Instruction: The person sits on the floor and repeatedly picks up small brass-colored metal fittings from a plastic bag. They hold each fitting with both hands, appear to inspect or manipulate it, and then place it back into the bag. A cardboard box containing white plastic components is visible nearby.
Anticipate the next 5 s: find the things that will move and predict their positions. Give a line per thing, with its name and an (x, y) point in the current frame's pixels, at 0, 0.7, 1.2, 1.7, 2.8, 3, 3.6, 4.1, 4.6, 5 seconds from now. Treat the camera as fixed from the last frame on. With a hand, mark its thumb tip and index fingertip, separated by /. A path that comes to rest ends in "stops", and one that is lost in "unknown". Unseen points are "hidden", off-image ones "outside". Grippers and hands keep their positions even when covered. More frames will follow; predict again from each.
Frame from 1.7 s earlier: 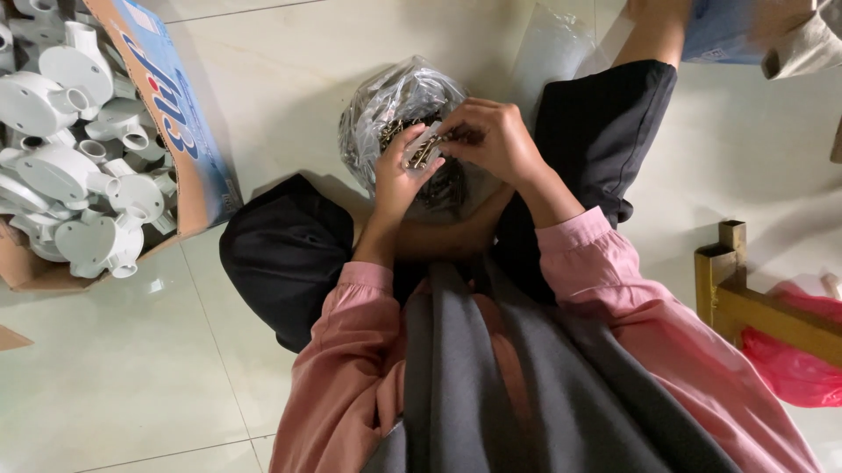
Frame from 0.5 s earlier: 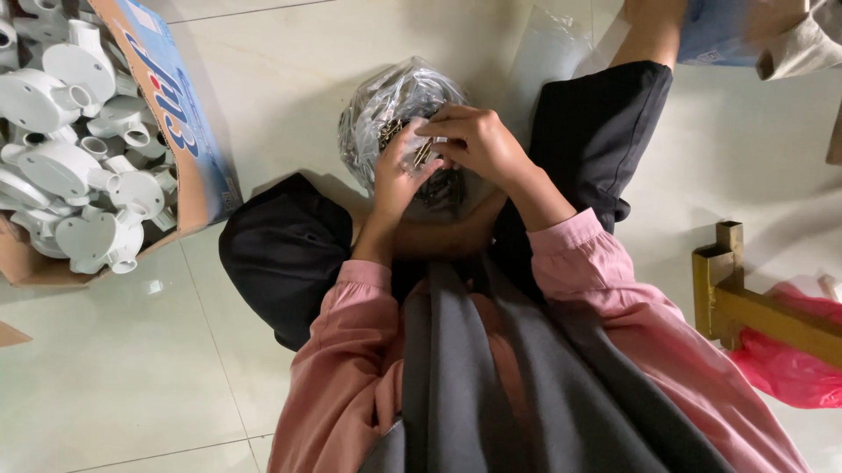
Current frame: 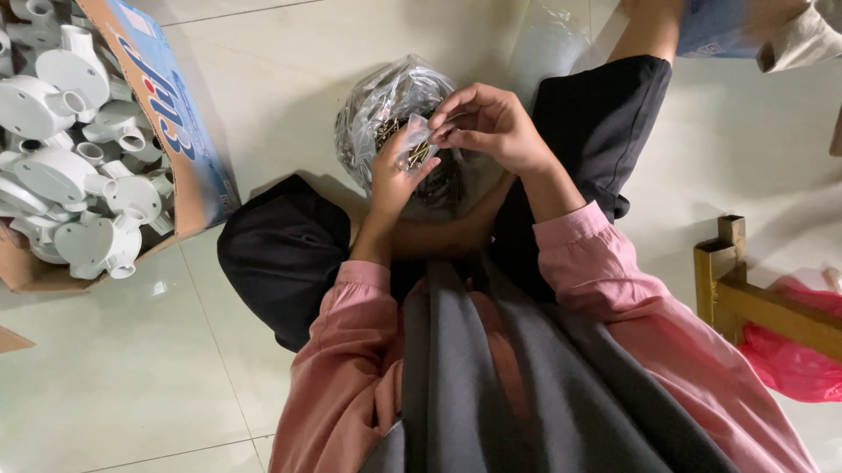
few brass-colored screws: hidden hidden hidden hidden (426, 187) (458, 193) (454, 163) (438, 159) (467, 186) hidden
left hand: (444, 158)/(416, 121) (434, 154)/(420, 127) (434, 155)/(424, 136) (437, 161)/(428, 135) (432, 148)/(417, 127) (431, 149)/(420, 126) (431, 152)/(417, 130) (429, 155)/(418, 134) (422, 152)/(427, 127) (425, 160)/(425, 136)
right hand: (447, 138)/(442, 111) (469, 137)/(466, 140) (405, 183)/(405, 192) (402, 185)/(401, 195) (430, 191)/(423, 199) (443, 158)/(430, 160) (421, 143)/(420, 137) (420, 133)/(418, 137) (452, 180)/(456, 164) (421, 172)/(434, 174)

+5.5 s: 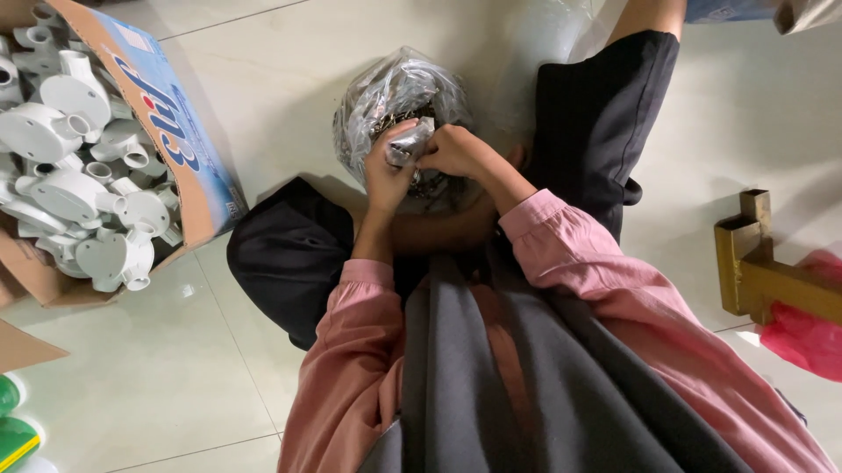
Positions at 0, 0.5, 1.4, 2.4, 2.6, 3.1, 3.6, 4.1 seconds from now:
left hand: (418, 151)/(416, 125) (419, 145)/(406, 115) (423, 149)/(402, 126) (415, 144)/(392, 118) (416, 148)/(395, 124) (425, 149)/(406, 129) stops
right hand: (416, 164)/(428, 164) (429, 122)/(430, 132) (415, 139)/(427, 102) (431, 179)/(426, 184) (404, 192)/(402, 186) (388, 176)/(388, 166) (394, 186)/(396, 182) (402, 189)/(408, 191)

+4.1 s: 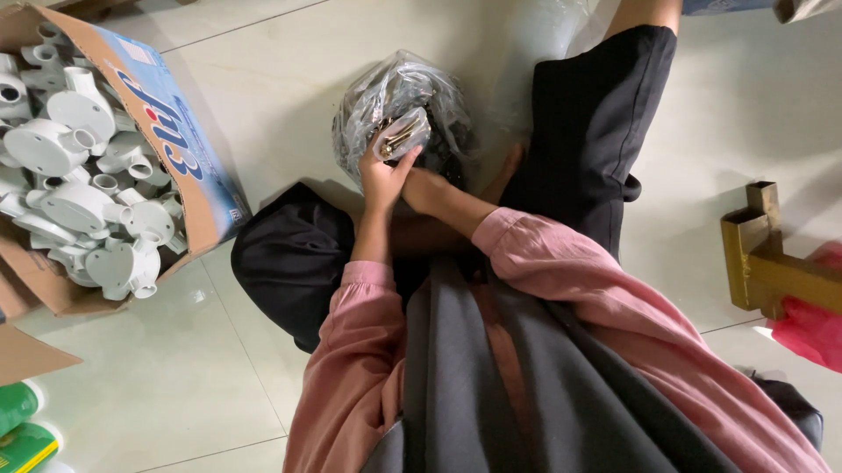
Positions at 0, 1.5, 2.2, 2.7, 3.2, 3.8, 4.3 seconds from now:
right hand: (405, 190)/(411, 192) (453, 130)/(443, 145) (400, 179)/(405, 167) (408, 195)/(415, 191) (441, 176)/(446, 180) (398, 126)/(399, 118) (425, 126)/(404, 122)

